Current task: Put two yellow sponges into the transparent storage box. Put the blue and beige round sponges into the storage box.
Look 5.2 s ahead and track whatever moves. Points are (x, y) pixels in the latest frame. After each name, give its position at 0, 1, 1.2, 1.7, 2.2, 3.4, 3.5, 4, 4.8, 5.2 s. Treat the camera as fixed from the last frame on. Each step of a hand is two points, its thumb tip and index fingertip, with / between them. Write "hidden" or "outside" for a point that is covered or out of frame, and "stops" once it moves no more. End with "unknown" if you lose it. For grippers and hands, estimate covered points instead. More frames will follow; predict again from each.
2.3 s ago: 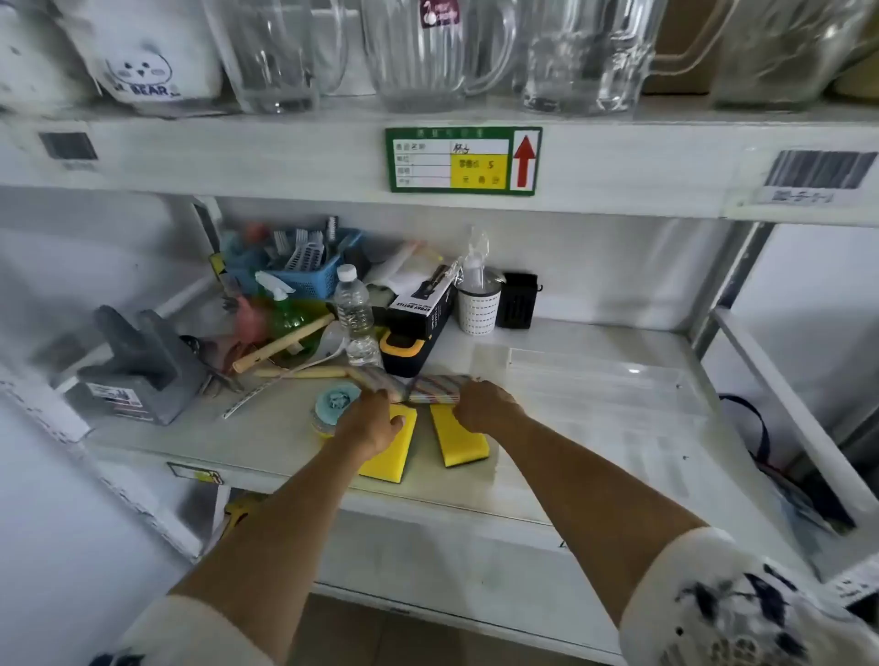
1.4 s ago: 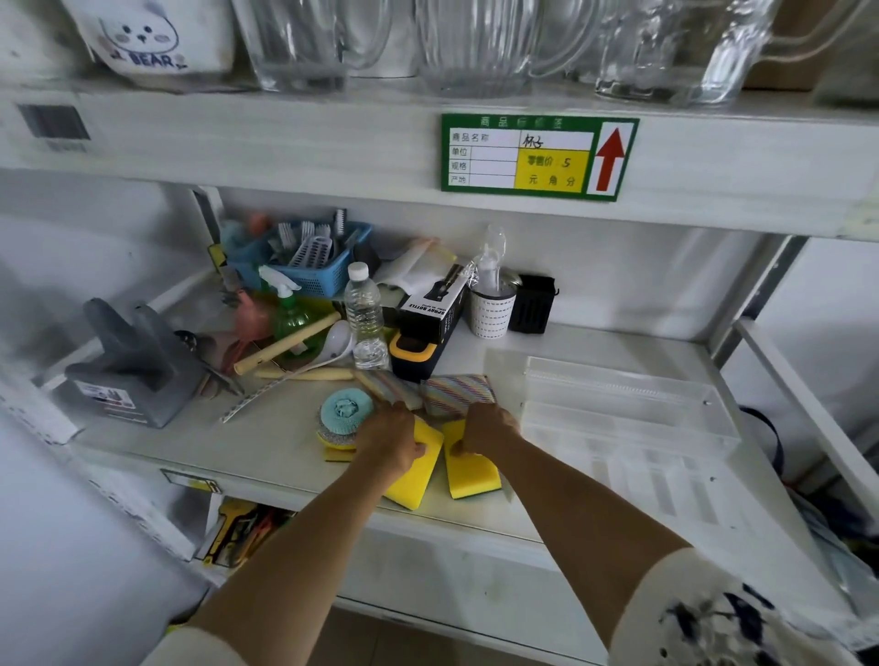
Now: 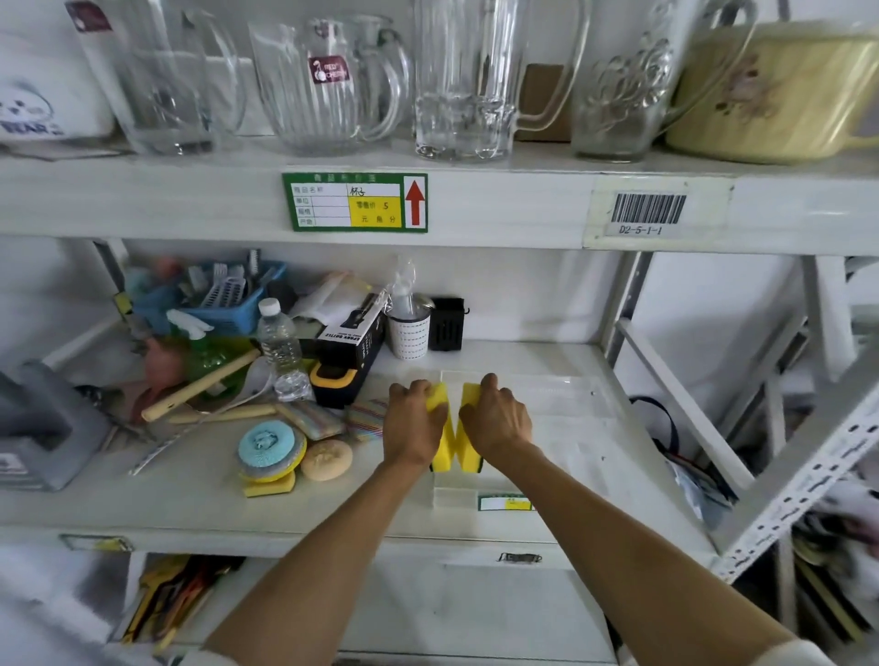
yellow rectangular sponge with green backing: (441, 428) (447, 455) (446, 455) (444, 463) (448, 450) stops
yellow rectangular sponge with green backing: (468, 430) (464, 443) (462, 441) (459, 470) (469, 449) stops
blue round sponge: (266, 444) (266, 444) (266, 444) (266, 444) (277, 436) (325, 406) (350, 392) (500, 404) (507, 464) (503, 467)
beige round sponge: (327, 460) (327, 460) (327, 460) (327, 460) (320, 458) (370, 397) (393, 383) (545, 413) (556, 466) (559, 465)
left hand: (442, 404)/(429, 385) (461, 468)/(446, 445) (456, 471)/(444, 447) (452, 466)/(439, 452) (285, 422)/(282, 412) (324, 395)/(308, 385) (347, 383)/(332, 374) (497, 400)/(494, 382) (499, 441)/(504, 432) (505, 437)/(507, 427)
right hand: (473, 404)/(486, 392) (468, 444)/(477, 423) (465, 444)/(475, 428) (460, 407)/(469, 429) (338, 431)/(344, 430) (372, 385)/(388, 375) (398, 367)/(415, 360) (556, 399)/(561, 392) (569, 447)/(566, 440) (566, 441)/(575, 429)

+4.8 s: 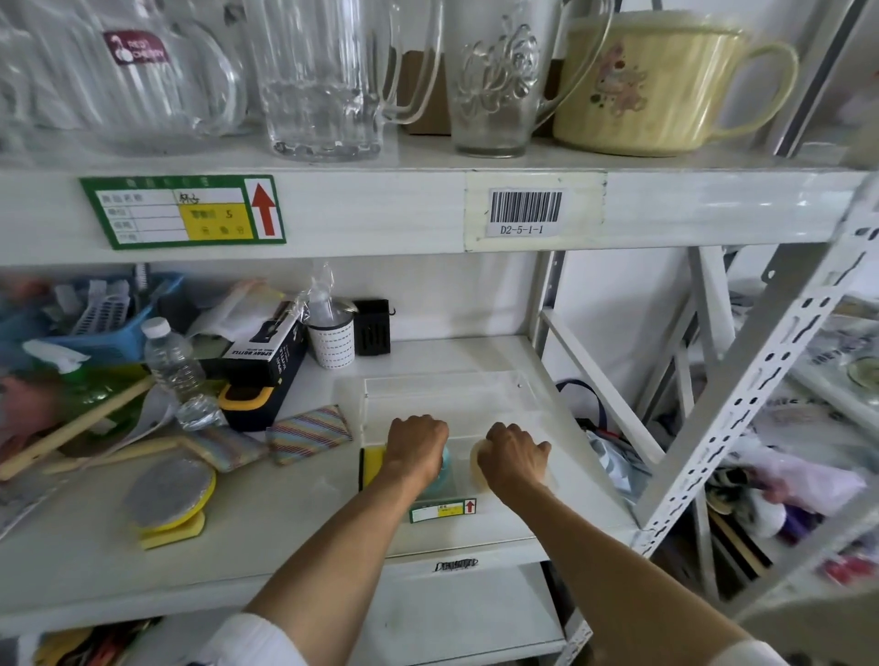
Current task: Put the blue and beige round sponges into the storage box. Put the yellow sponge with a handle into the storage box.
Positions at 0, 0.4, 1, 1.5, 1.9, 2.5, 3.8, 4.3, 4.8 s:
rainbow striped cloth pad: (309, 434) (309, 434) (309, 434) (309, 434) (323, 426) (316, 432) (268, 435) (254, 442) (250, 411)
rainbow striped cloth pad: (224, 448) (224, 448) (224, 448) (224, 448) (224, 448) (224, 448) (224, 448) (209, 445) (219, 420)
left hand: (426, 447)/(432, 437) (432, 443)/(434, 432) (384, 408)/(389, 407) (177, 463)/(181, 464) (138, 483)/(119, 471) (174, 477)/(151, 458) (184, 480)/(164, 465) (182, 481)/(164, 464) (183, 469)/(167, 458)
right hand: (496, 444)/(494, 437) (494, 439)/(502, 425) (411, 394)/(412, 387) (283, 435)/(289, 420) (262, 439)/(270, 426) (277, 446)/(285, 420) (247, 436)/(244, 404) (232, 449)/(231, 425) (244, 429)/(248, 401)

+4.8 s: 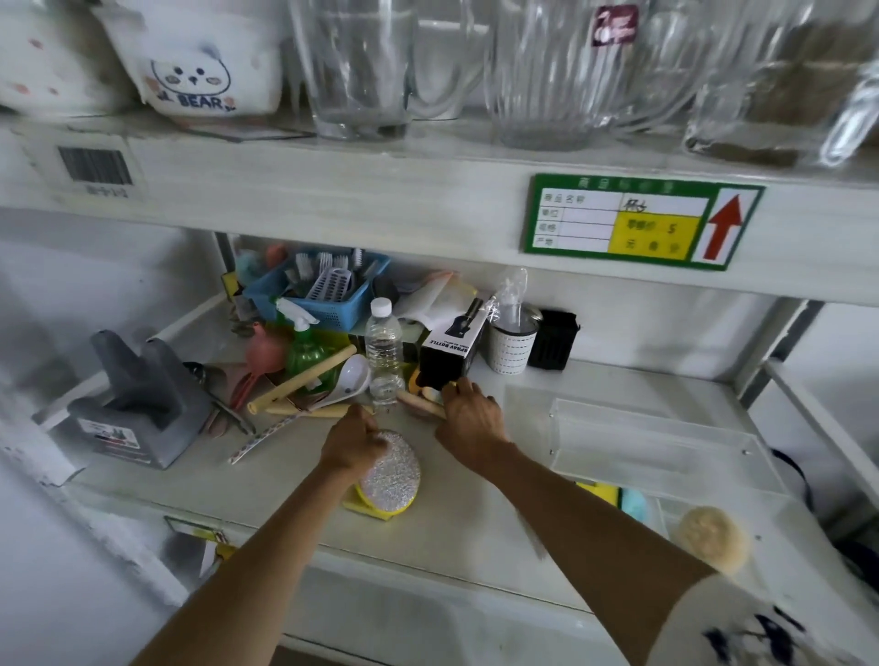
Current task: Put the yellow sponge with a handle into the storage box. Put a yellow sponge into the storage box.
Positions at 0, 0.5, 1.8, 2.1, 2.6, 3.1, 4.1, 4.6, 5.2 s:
round grey and yellow scrub sponge: (389, 472) (484, 412) (615, 443) (597, 440) stops
rainbow striped cloth pad: (434, 401) (528, 352) (683, 451) (709, 458) stops
rainbow striped cloth pad: (419, 406) (518, 366) (656, 456) stops
yellow wavy-edged sponge: (365, 505) (365, 505) (365, 505) (365, 505) (365, 505) (388, 483) (635, 397) (833, 490) (802, 535)
left hand: (386, 446)/(374, 431) (478, 382)/(463, 368) (626, 459)/(627, 442) (568, 424)/(571, 416) (364, 455)/(344, 439) (370, 476)/(357, 463) (624, 418)/(612, 406) (795, 522)/(802, 499) (793, 568)/(792, 555)
right hand: (443, 423)/(447, 395) (551, 376)/(563, 351) (708, 470)/(701, 435) (633, 432)/(620, 401) (436, 474)/(437, 451) (395, 479)/(417, 456) (639, 371)/(635, 379) (828, 465)/(810, 467) (815, 526)/(798, 527)

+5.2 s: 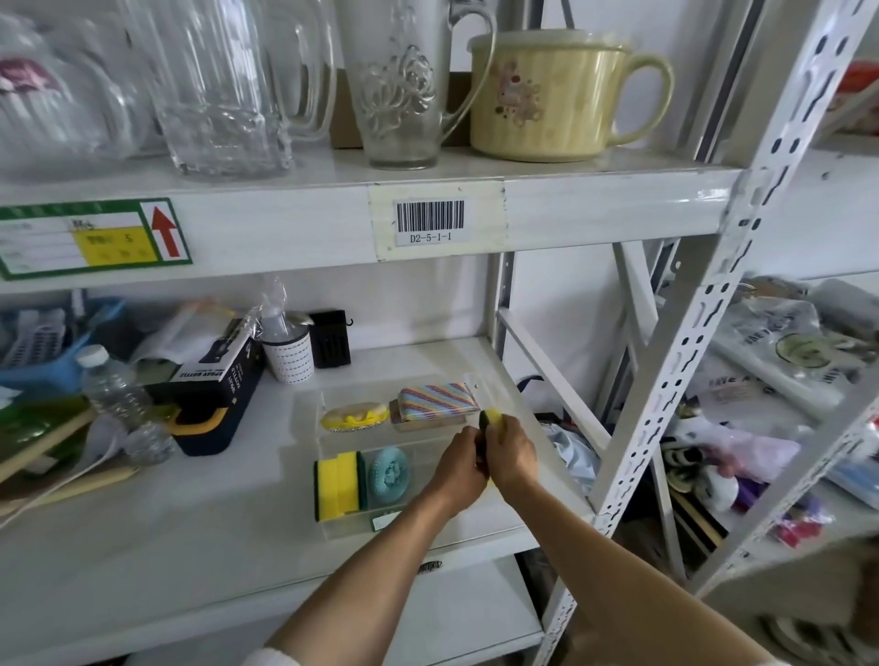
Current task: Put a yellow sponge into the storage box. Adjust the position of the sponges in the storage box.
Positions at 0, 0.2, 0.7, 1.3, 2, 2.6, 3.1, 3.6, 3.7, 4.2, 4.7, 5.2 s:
yellow rectangular sponge with green backing: (327, 488) (327, 488) (327, 488) (327, 488) (323, 470) (327, 473) (328, 472) (326, 472) (327, 472) (320, 465) stops
yellow rectangular sponge with green backing: (350, 483) (350, 483) (350, 483) (350, 483) (345, 462) (345, 464) (348, 466) (347, 468) (348, 467) (345, 464) stops
blue round sponge: (389, 475) (389, 475) (389, 475) (389, 475) (389, 475) (389, 475) (389, 475) (389, 475) (389, 475) (389, 475) (406, 474) (404, 464)
yellow wavy-edged sponge: (489, 434) (490, 440) (483, 442) (474, 445) stops
left hand: (491, 461)/(492, 451) (486, 465)/(492, 456) (441, 433)/(451, 415) (327, 508)/(299, 468) (335, 480)/(332, 448) (337, 481)/(330, 433) (343, 486)/(335, 434) (346, 482)/(334, 447) (347, 483)/(332, 445) (378, 441)/(391, 418) (387, 469)/(388, 448) (382, 463)/(390, 442)
right hand: (497, 424)/(495, 429) (494, 434)/(495, 436) (466, 409)/(466, 400) (353, 475)/(369, 450) (346, 466)/(357, 467) (350, 465)/(359, 478) (360, 462)/(361, 471) (363, 460)/(361, 464) (362, 461)/(361, 458) (426, 440)/(418, 431) (455, 465)/(449, 437) (456, 449)/(445, 423)

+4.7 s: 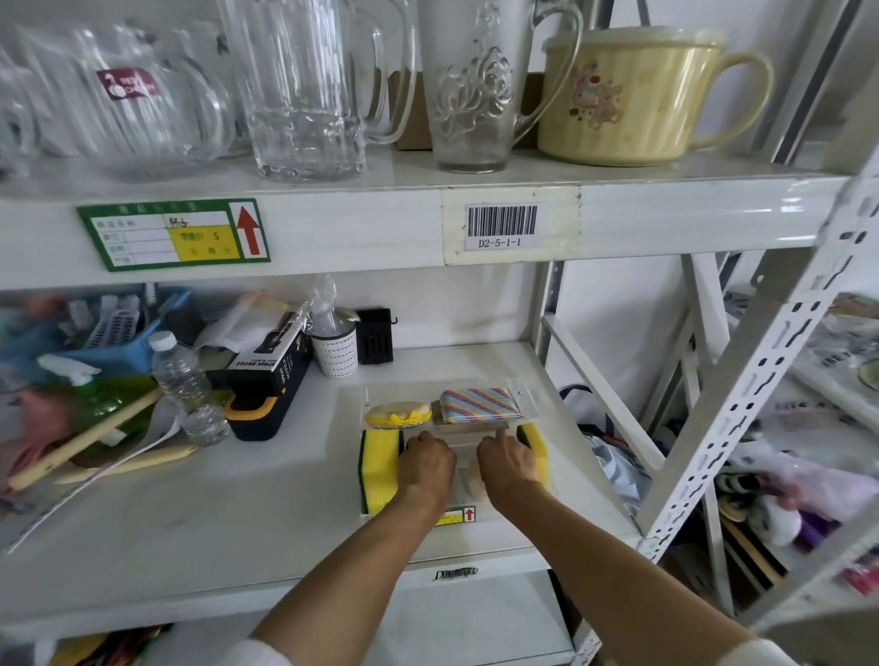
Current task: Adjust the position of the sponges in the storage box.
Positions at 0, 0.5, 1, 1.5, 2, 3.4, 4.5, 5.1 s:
blue round sponge: (446, 477) (445, 466) (444, 463) (445, 465) (442, 469) hidden (415, 480) (415, 480)
beige round sponge: (479, 479) (480, 465) (476, 458) (477, 464) (475, 464) (497, 477) hidden hidden
yellow wavy-edged sponge: (536, 450) (536, 450) (536, 450) (536, 450) (536, 450) (536, 450) (536, 462) (514, 443)
left hand: (428, 470)/(429, 449) (423, 463)/(431, 443) (423, 457)/(435, 436) (424, 458)/(434, 436) (426, 468)/(434, 443) (422, 451)/(432, 444) (531, 451)/(528, 442) (387, 408)/(388, 383)
right hand: (496, 472)/(490, 443) (498, 455)/(487, 428) (496, 450)/(487, 419) (484, 454)/(475, 422) (491, 454)/(479, 426) (505, 447)/(501, 426) (558, 439)/(553, 440) (435, 420)/(434, 398)

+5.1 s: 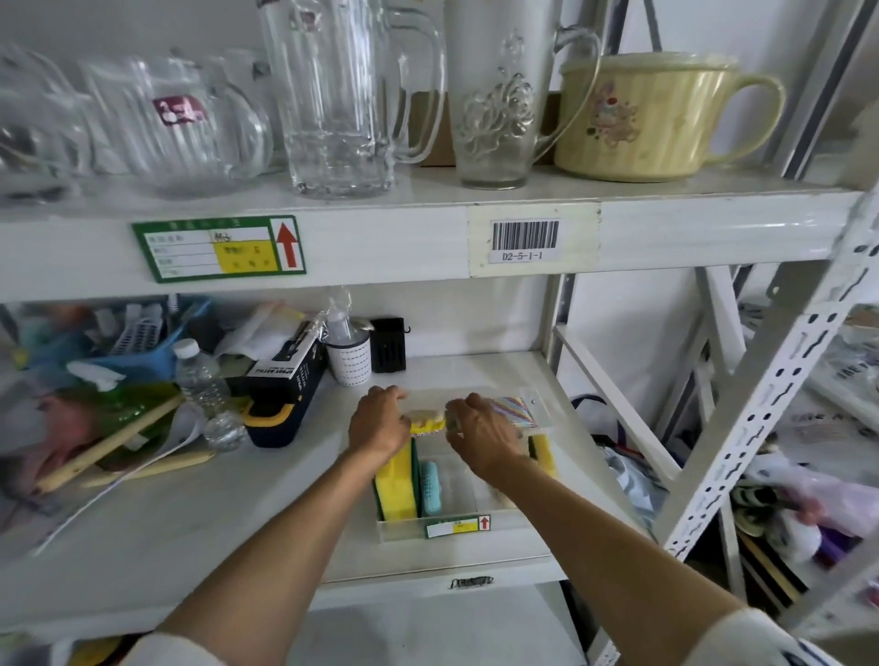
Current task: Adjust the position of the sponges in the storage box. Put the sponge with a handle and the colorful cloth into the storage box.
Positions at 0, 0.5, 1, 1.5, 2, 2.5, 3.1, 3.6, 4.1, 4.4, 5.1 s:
round grey and yellow scrub sponge: (423, 422) (418, 423) (412, 406) (410, 407) stops
rainbow striped cloth pad: (507, 411) (507, 411) (507, 411) (507, 411) (478, 408) (485, 408) (484, 395) (488, 386) (486, 403) stops
rainbow striped cloth pad: hidden hidden hidden hidden (456, 422) (468, 421) (483, 420) (484, 411) (484, 381) stops
left hand: (403, 416)/(403, 391) (413, 432)/(409, 414) (388, 399)/(384, 392) (379, 403)/(386, 403) (441, 395)/(443, 385) (462, 409)/(456, 419) (469, 400)/(452, 403) (475, 400)/(453, 385) (455, 416)/(448, 411) (452, 412)/(454, 417) (460, 416)/(452, 412)
right hand: (450, 428)/(449, 406) (430, 426)/(429, 411) (434, 380)/(436, 378) (438, 392)/(428, 383) (513, 381)/(508, 378) (516, 407)/(519, 405) (517, 391)/(523, 393) (518, 386)/(524, 376) (512, 410)/(526, 389) (524, 407)/(525, 401) (520, 408)/(523, 402)

